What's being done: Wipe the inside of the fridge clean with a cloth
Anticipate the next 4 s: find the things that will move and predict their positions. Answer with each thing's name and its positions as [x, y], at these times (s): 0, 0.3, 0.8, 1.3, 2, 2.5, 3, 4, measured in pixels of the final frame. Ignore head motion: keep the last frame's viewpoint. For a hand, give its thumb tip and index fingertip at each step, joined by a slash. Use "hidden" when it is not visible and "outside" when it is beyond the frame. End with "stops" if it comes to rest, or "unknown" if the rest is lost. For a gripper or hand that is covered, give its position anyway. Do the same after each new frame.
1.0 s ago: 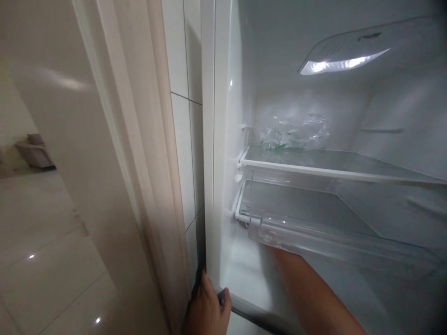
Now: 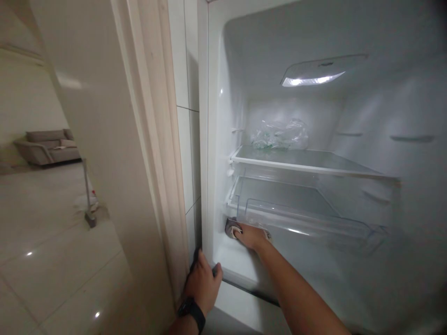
gray and beige patterned cloth: [236, 229] [238, 242] [239, 253] [240, 253] [239, 253] [238, 245] [239, 251] [246, 266]
right hand: [235, 233]/[234, 226] [235, 248]/[234, 240] [237, 262]/[234, 250] [237, 261]/[234, 249] [237, 260]/[235, 248] [239, 251]/[237, 241] [239, 258]/[237, 246] [245, 278]/[239, 258]

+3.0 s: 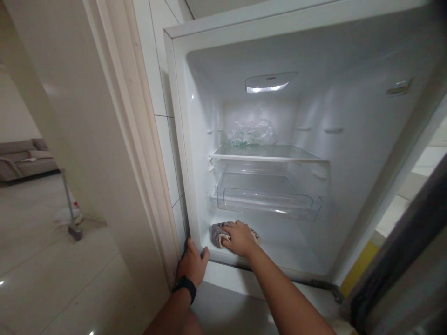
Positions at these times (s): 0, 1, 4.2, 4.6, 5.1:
gray and beige patterned cloth: [223, 234] [229, 245] [215, 217] [212, 225] [207, 237]
right hand: [223, 240]/[222, 231] [228, 254]/[223, 240] [214, 209]/[212, 213] [214, 225]/[211, 217] [213, 243]/[207, 229]

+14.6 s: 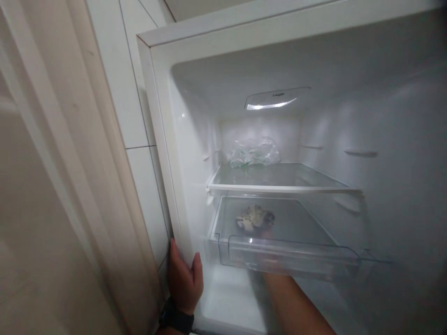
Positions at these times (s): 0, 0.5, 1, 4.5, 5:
gray and beige patterned cloth: hidden hidden [255, 266] outside outside
left hand: [195, 253]/[170, 241] [195, 255]/[169, 241] [196, 254]/[168, 241] outside outside

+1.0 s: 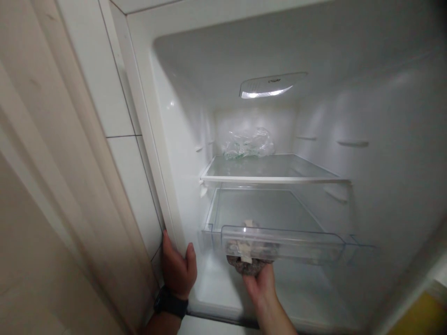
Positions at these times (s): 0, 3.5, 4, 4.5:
gray and beige patterned cloth: [248, 253] outside outside [273, 290]
left hand: [190, 244]/[162, 233] outside outside [188, 311]/[181, 291]
right hand: [256, 245]/[251, 238] outside outside [267, 304]/[259, 267]

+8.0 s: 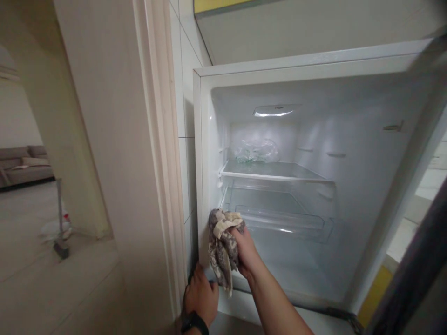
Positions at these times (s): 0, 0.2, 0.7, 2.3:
gray and beige patterned cloth: [223, 244] [222, 201] [221, 143] [329, 154]
right hand: [226, 223]/[226, 215] [220, 201]/[229, 189] [218, 143]/[229, 131] [326, 145]/[348, 139]

